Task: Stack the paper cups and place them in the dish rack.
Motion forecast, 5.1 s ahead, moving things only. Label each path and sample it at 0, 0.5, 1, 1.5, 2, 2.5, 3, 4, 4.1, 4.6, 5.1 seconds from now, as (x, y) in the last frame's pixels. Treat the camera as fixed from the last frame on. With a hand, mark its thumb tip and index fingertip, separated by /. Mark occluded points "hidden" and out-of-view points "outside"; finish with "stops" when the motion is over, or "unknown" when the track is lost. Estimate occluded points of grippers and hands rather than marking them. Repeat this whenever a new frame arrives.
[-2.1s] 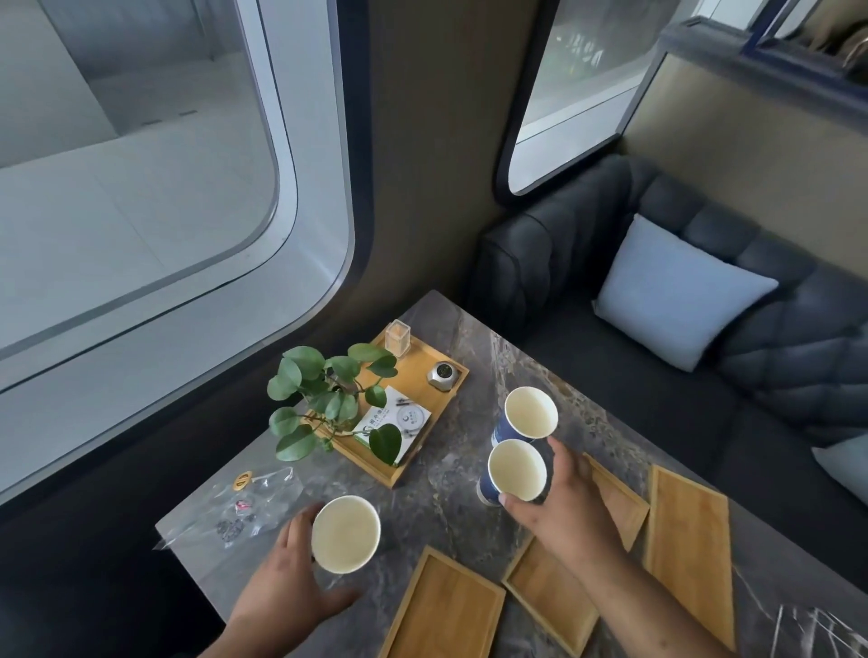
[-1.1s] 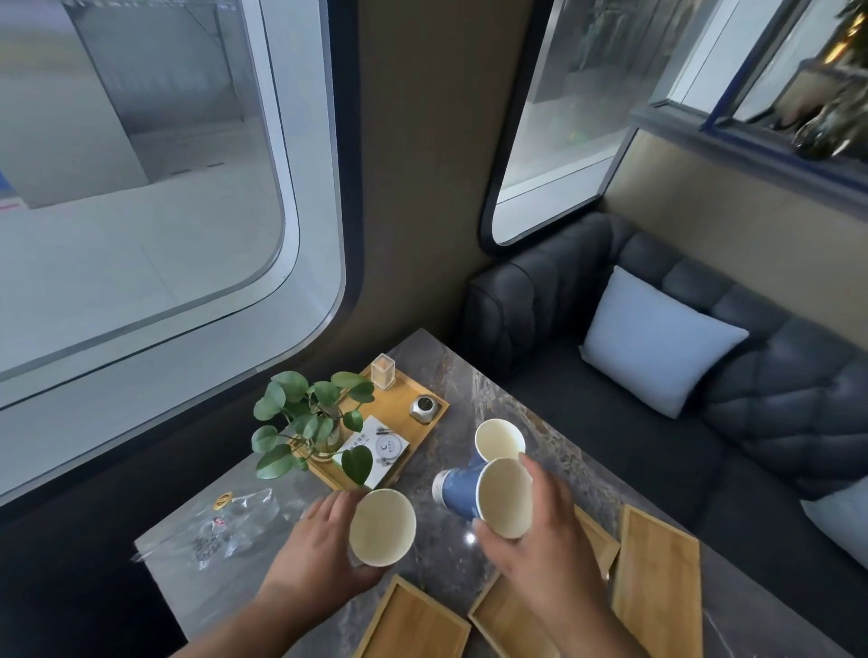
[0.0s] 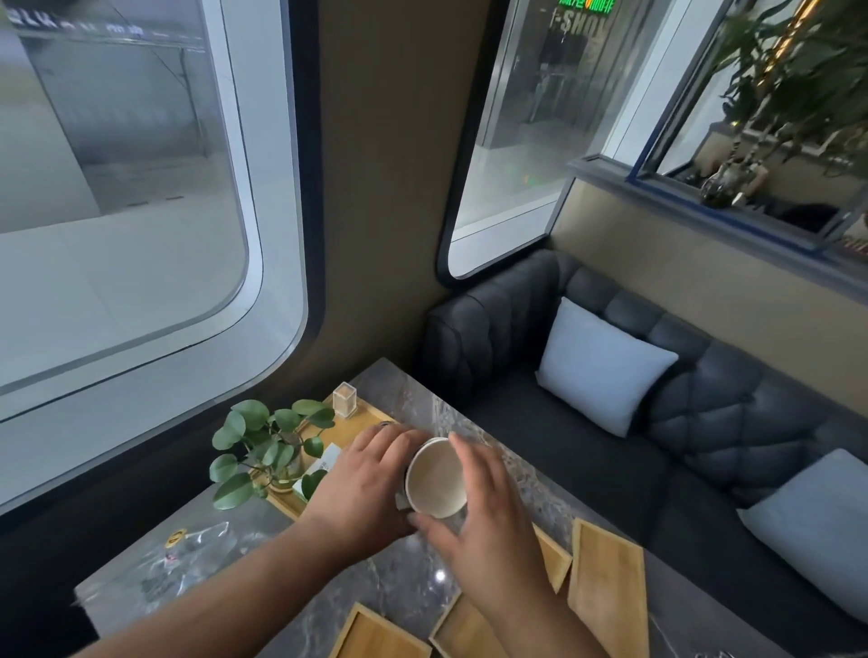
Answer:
blue paper cup: (414, 486) (387, 446) (378, 445) (416, 443) (579, 490) outside outside outside outside outside outside
blue paper cup: (437, 479) (400, 436) (391, 435) (429, 436) (603, 484) outside outside outside outside outside outside
blue paper cup: (452, 465) (452, 465) (445, 463) (515, 413) (740, 588) outside outside outside outside outside outside
left hand: (432, 517)/(430, 435) (395, 469)/(386, 402) (390, 468)/(377, 401) (437, 472)/(425, 400) (627, 560)/(613, 457) outside outside outside outside outside outside
right hand: (405, 518)/(450, 430) (445, 465)/(473, 431) (435, 473)/(466, 429) (516, 449)/(570, 384) (723, 657)/(816, 535) outside outside outside outside outside outside

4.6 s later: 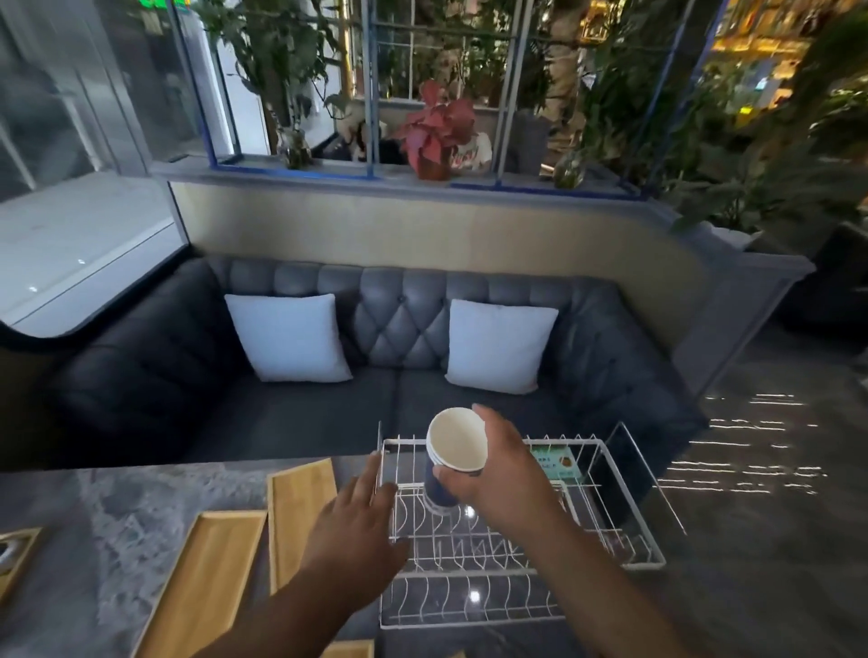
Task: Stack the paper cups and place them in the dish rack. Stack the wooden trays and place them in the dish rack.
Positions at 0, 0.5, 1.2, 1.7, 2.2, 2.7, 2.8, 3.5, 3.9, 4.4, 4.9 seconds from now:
rectangular wooden tray: (350, 650) (350, 650) (350, 650) (350, 650) (350, 650) (350, 650) (350, 650) (350, 650) (350, 650) (350, 650) outside
left hand: (409, 535)/(395, 474) (407, 539)/(396, 501) (387, 540)/(359, 471) outside outside outside outside outside outside outside outside
right hand: (435, 471)/(472, 402) (434, 475)/(463, 406) (452, 491)/(494, 425) (458, 632)/(467, 634) outside outside outside outside outside outside outside

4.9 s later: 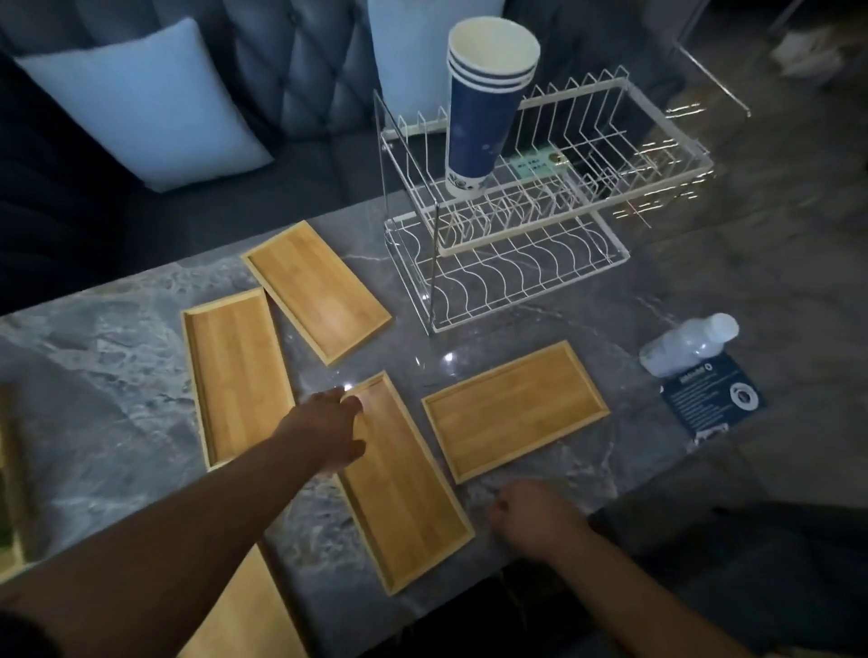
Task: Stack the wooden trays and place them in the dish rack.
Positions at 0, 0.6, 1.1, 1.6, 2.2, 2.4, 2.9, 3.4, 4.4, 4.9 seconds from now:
rectangular wooden tray: (397, 482) (383, 494) (416, 422) (532, 402) (527, 399) (492, 404) (407, 432) (399, 432) (387, 418) (387, 418)
rectangular wooden tray: (244, 617) (244, 617) (244, 617) (244, 617) (244, 617) (244, 617) (244, 617) (244, 617) (128, 621) outside
left hand: (365, 442)/(357, 402) (335, 403)/(333, 381) (315, 387)/(308, 381) (435, 425)/(434, 429) (437, 410)/(429, 411) (401, 420)/(393, 417) (318, 451)/(312, 448) (309, 451)/(307, 449) (248, 533)/(232, 533) (164, 637)/(177, 593)
right hand: (487, 507)/(497, 516) (451, 543)/(448, 568) (516, 424)/(516, 426) (611, 363)/(601, 368) (594, 368)/(597, 373) (561, 379)/(563, 384) (494, 397)/(497, 401) (485, 394)/(487, 398) (384, 413)/(389, 413) (184, 535)/(177, 524)

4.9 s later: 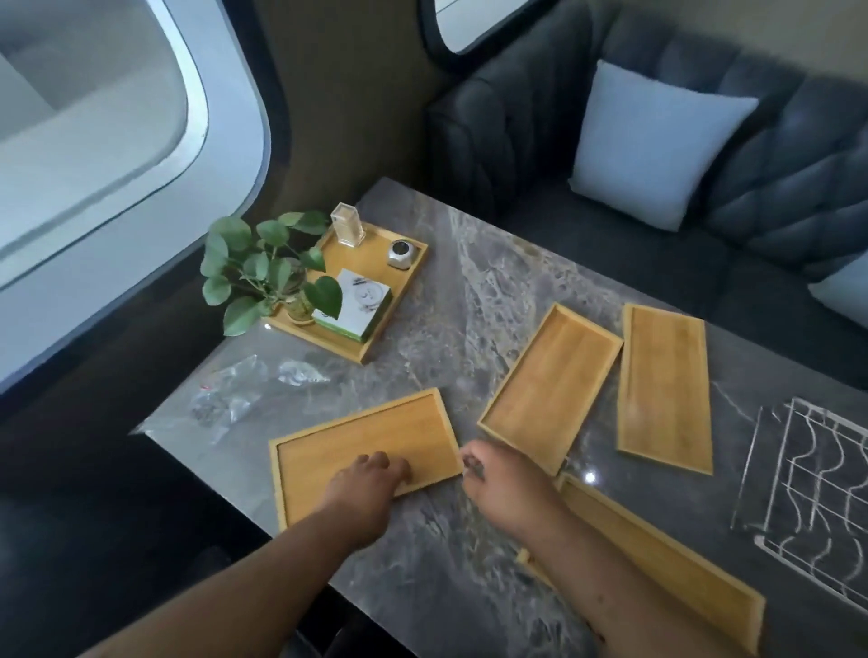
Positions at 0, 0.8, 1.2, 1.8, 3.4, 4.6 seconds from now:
rectangular wooden tray: (366, 457) (368, 453) (460, 471) (624, 601) (573, 564) (586, 606)
rectangular wooden tray: (552, 387) (552, 387) (552, 387) (552, 387) (552, 387) (512, 405)
left hand: (381, 496)/(403, 477) (272, 433)/(263, 418) (373, 420)/(374, 398) (564, 535)/(557, 518) (570, 536)/(547, 534) (452, 428)/(446, 426)
right hand: (463, 467)/(458, 449) (427, 442)/(446, 414) (569, 475)/(568, 476) outside (746, 651)/outside (621, 514)/(630, 517)

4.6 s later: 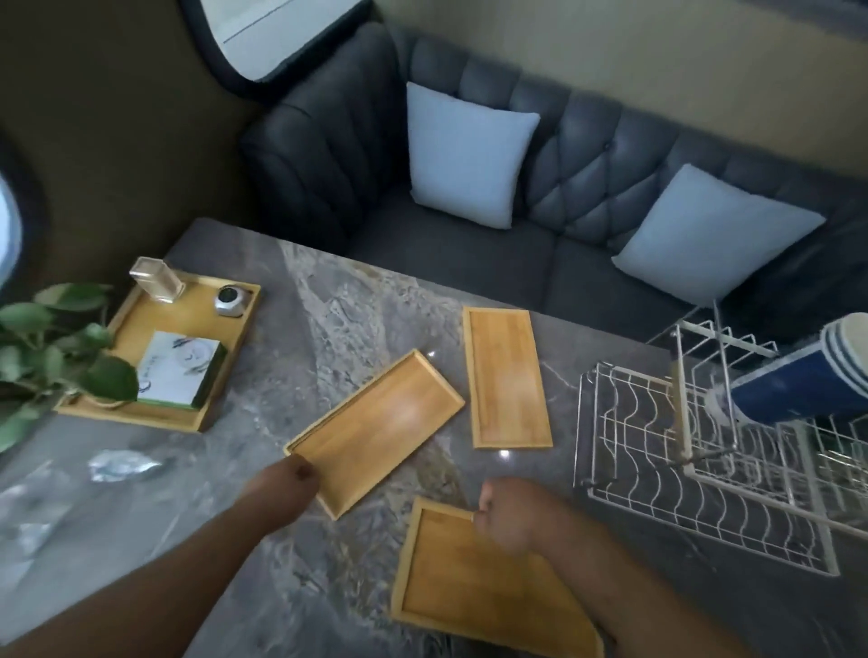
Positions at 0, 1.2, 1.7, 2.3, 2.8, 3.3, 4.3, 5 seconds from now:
rectangular wooden tray: (376, 431) (370, 440) (433, 497) (503, 574) (505, 582) (492, 575) (455, 541) (438, 514)
left hand: (313, 476)/(309, 474) (285, 425)/(271, 408) (358, 473)/(351, 460) (431, 542)/(412, 518) (436, 551)/(416, 522) (420, 547)/(400, 519) (389, 523)/(384, 520) (381, 489)/(361, 481)
right hand: (474, 514)/(485, 512) (458, 439)/(452, 435) (547, 526)/(541, 501) (619, 606)/(613, 585) (621, 616)/(625, 600) (601, 598)/(601, 600) (545, 563)/(532, 567) (522, 529)/(508, 528)

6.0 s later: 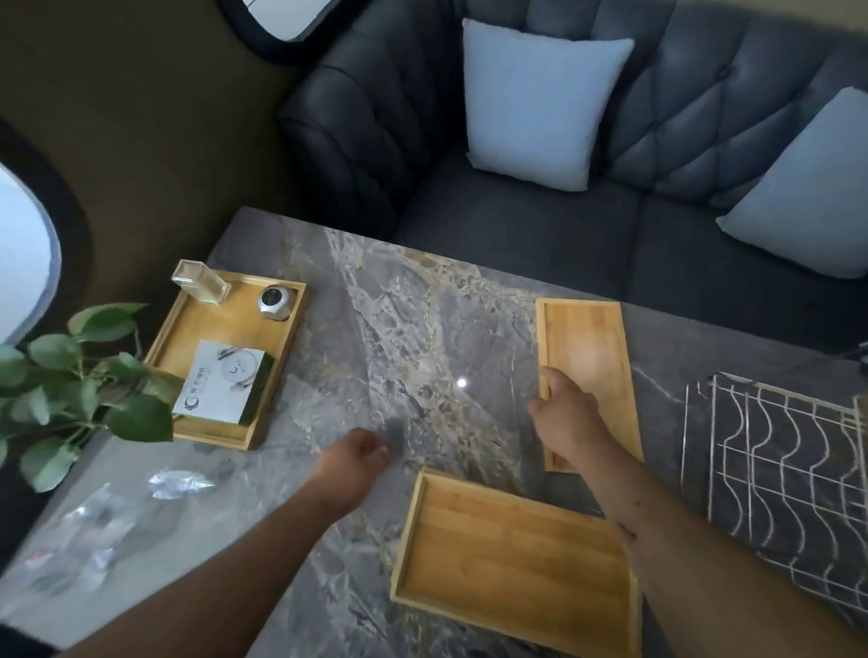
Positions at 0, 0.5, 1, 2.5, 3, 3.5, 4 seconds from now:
rectangular wooden tray: (590, 380) (458, 373) (452, 383) (526, 530) (542, 586) (520, 567) (520, 563)
left hand: (383, 448)/(380, 446) (373, 408)/(348, 382) (381, 395)/(361, 368) (412, 494)/(404, 510) (421, 555)/(419, 547) (415, 526)/(410, 527) (409, 526)/(406, 539)
right hand: (536, 392)/(547, 365) (449, 410)/(430, 399) (503, 410)/(527, 379) (678, 588)/(661, 550) (688, 656)/(677, 626) (657, 644)/(643, 602) (656, 630)/(645, 591)

